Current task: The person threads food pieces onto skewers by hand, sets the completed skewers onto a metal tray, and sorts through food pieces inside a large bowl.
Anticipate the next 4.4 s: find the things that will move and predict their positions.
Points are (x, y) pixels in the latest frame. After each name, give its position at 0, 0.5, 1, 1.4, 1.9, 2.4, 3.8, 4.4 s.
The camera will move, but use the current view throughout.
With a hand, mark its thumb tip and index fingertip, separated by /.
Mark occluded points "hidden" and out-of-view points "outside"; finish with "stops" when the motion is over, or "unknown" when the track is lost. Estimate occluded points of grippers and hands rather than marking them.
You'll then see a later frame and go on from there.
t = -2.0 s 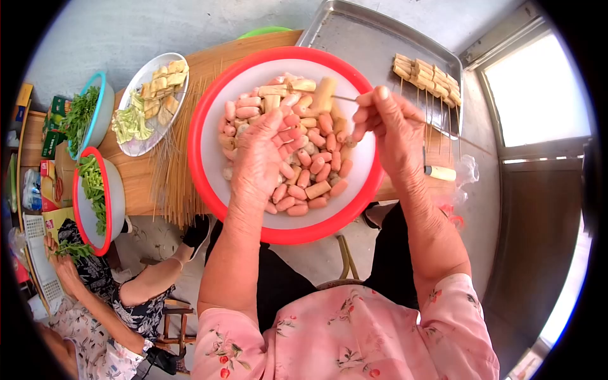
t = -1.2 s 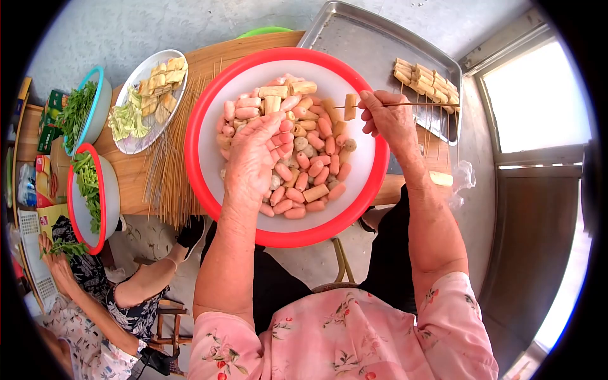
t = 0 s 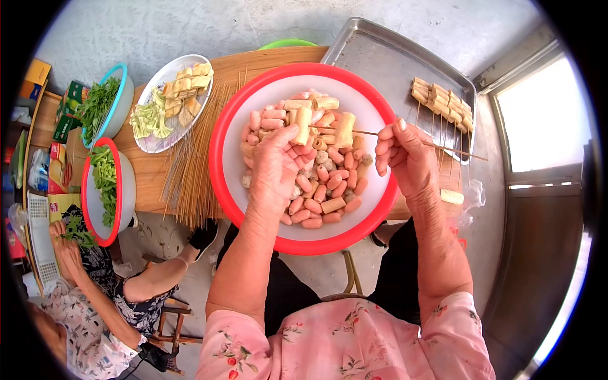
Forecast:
bamboo skewer: (391, 137) (387, 143) (437, 133) (410, 130) (403, 135) (408, 135) hidden (398, 144)
beige tofu roll: (345, 130) (328, 133) (390, 127) (373, 138) (369, 143) (372, 139) hidden (357, 137)
beige tofu roll: (302, 126) (314, 131) (377, 125) (368, 138) (366, 143) (368, 140) hidden (340, 135)
left hand: (291, 124)/(299, 126) (304, 133)/(308, 129) (290, 127)/(297, 128) (294, 126)/(297, 126) stops
right hand: (401, 119)/(382, 136) (380, 124)/(363, 139) (410, 110)/(402, 133) (379, 123)/(381, 141) (374, 128)/(378, 146) (381, 124)/(379, 140) unknown

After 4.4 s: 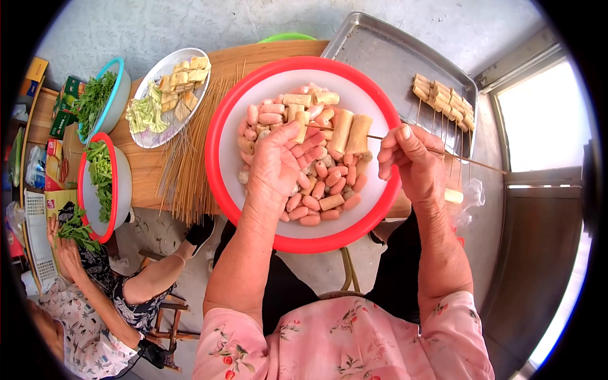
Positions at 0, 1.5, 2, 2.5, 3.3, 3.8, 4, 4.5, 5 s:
bamboo skewer: (401, 142) (332, 158) (364, 104) (429, 75) (380, 129) (431, 125) (432, 124) (416, 136) (408, 142)
beige tofu roll: (358, 134) (290, 126) (336, 64) (425, 53) (323, 120) (400, 113) (401, 113) (383, 125) (364, 133)
beige tofu roll: (340, 131) (276, 119) (324, 52) (423, 42) (308, 118) (386, 107) (386, 108) (366, 122) (348, 131)
beige tofu roll: (300, 126) (265, 111) (313, 44) (420, 35) (296, 113) (373, 104) (373, 105) (351, 119) (334, 129)
beige tofu roll: (332, 202) (332, 202) (332, 202) (332, 202) (332, 202) (332, 202) (324, 184) (297, 126) (293, 124)
left hand: (295, 123)/(302, 120) (260, 111)/(270, 102) (264, 103)/(270, 97) (288, 113)/(291, 107) (293, 116)/(300, 109) (350, 181)/(346, 176) (339, 197)/(342, 189) (290, 126)/(295, 121) (284, 124)/(280, 111)
right hand: (405, 123)/(386, 144) (383, 147)/(361, 148) (399, 149)/(393, 145) (432, 122)/(421, 124) (402, 134)/(397, 107) (422, 116)/(408, 112) (426, 117)/(412, 112) (412, 129)/(400, 123) (392, 136)/(380, 131)

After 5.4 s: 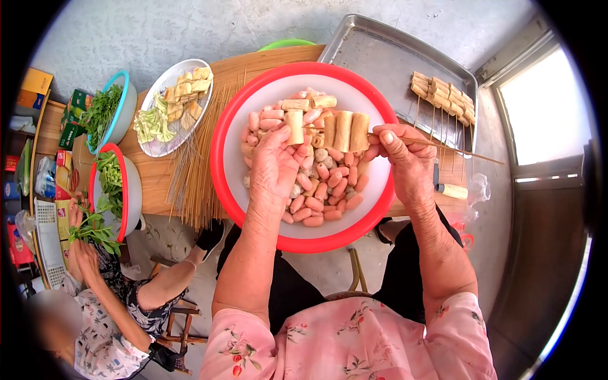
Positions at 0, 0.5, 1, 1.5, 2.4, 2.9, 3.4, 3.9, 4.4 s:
bamboo skewer: (393, 140) (385, 143) (374, 139) (365, 147) (313, 152) (431, 99) (422, 101) stops
beige tofu roll: (354, 133) (350, 135) (343, 132) (337, 137) (277, 138) (427, 79) (423, 89) stops
beige tofu roll: (337, 132) (333, 133) (327, 128) (321, 133) (263, 133) (427, 72) (425, 84) stops
beige tofu roll: (324, 131) (320, 131) (313, 127) (308, 132) (250, 129) (425, 65) (426, 79) stops
beige tofu roll: (295, 127) (303, 128) (296, 124) (292, 128) (240, 123) (427, 59) (427, 74) stops
left hand: (290, 127)/(288, 116) (291, 126)/(293, 122) (283, 122)/(288, 116) (284, 125)/(280, 114) (232, 118)/(240, 113) (259, 116)/(269, 114) (268, 120)/(274, 116) (247, 120)/(254, 118) (182, 158)/(186, 156)

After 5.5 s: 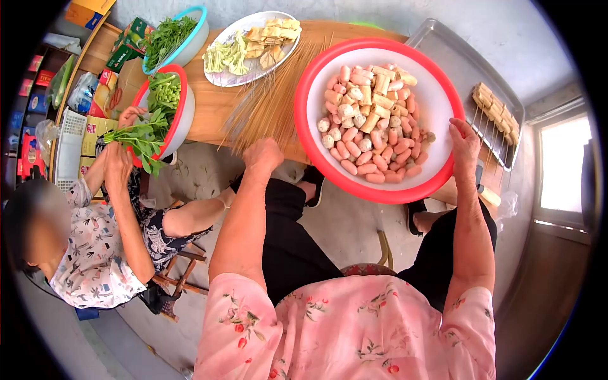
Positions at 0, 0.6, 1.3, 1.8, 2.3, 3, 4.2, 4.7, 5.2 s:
bamboo skewer: hidden hidden (316, 66) (452, 109) (486, 125) (470, 127) (488, 138) (483, 135) (470, 132)
beige tofu roll: hidden hidden hidden hidden hidden hidden (406, 94) (405, 92) (424, 103)
left hand: (274, 155)/(271, 154) (275, 158)/(274, 164) (302, 124)/(305, 137) (425, 139)/(420, 156) (406, 91)/(405, 98) (406, 94)/(408, 99) (400, 90)/(402, 93) (401, 90)/(401, 91) (415, 102)/(414, 102)
right hand: (452, 125)/(452, 120) (453, 126)/(452, 120) (444, 121)/(449, 105) (466, 105)/(466, 103) (464, 113)/(462, 131) (446, 121)/(450, 137) (487, 125)/(469, 130) (484, 121)/(465, 129) (472, 116)/(453, 125)

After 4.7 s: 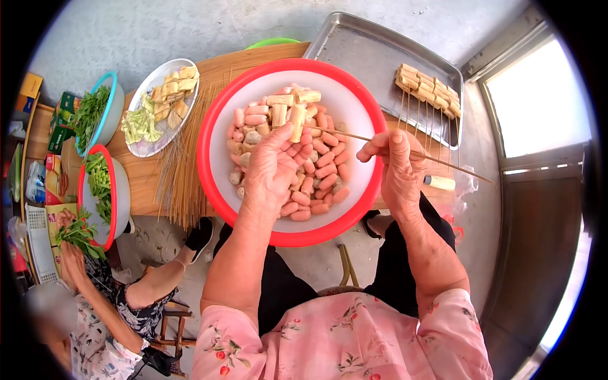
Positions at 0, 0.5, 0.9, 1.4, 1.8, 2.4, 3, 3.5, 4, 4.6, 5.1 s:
bamboo skewer: (399, 148) (379, 152) (401, 140) (410, 141) (367, 152) (380, 147) (390, 120) (387, 119) (400, 145) (400, 143) (391, 189)
beige tofu roll: (296, 123) (315, 133) (336, 126) (360, 167) (331, 183) (325, 162) (335, 129) (333, 129) (342, 136) (340, 139) (319, 150)
beige tofu roll: hidden hidden hidden hidden hidden hidden hidden hidden (300, 128) (292, 132) (282, 130)
left hand: (289, 125)/(295, 122) (306, 135)/(310, 131) (303, 133)/(315, 135) (276, 124)/(281, 125) (265, 120)/(267, 118) (254, 117)/(259, 115) (246, 117)/(254, 114) (253, 118)/(258, 114) (289, 127)/(291, 128) (299, 148)/(302, 127) (294, 144)/(291, 127)
right hand: (395, 132)/(374, 146) (377, 132)/(356, 149) (387, 118)/(365, 136) (371, 135)/(374, 159) (329, 162)/(336, 166) (336, 147)/(339, 157) (355, 107)/(353, 127) (348, 109)/(349, 128) (381, 131)/(371, 143) (390, 125)/(374, 145) (352, 172)/(351, 168)

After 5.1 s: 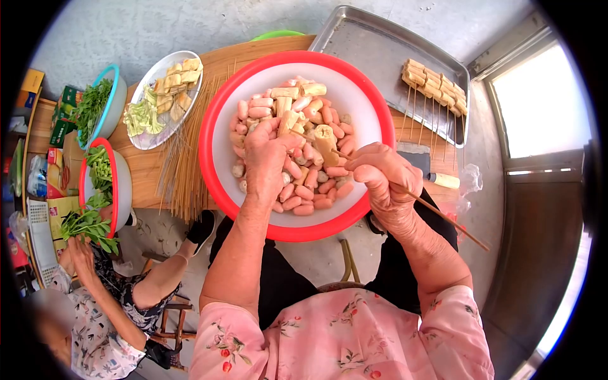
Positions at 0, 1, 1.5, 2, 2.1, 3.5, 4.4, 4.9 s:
bamboo skewer: (399, 188) (408, 143) (409, 147) (416, 141) (416, 140) (399, 155) (383, 137) (362, 151)
beige tofu roll: (326, 146) (343, 130) (343, 132) (352, 126) (354, 126) (327, 128) (328, 125) (303, 124)
beige tofu roll: (287, 123) (291, 120) (288, 119) (301, 113) (305, 110) (269, 116) (280, 117) (288, 121)
left hand: (300, 139)/(296, 121) (291, 134)/(286, 104) (291, 126)/(283, 111) (300, 127)/(296, 111) (299, 123)/(296, 106) (257, 112)/(258, 102) (274, 117)/(276, 110) (282, 117)/(296, 107)
right hand: (360, 170)/(358, 165) (406, 126)/(382, 140) (404, 129)/(381, 140) (419, 127)/(392, 138) (420, 125)/(392, 137) (375, 136)/(361, 149) (388, 117)/(362, 135) (339, 136)/(328, 133)

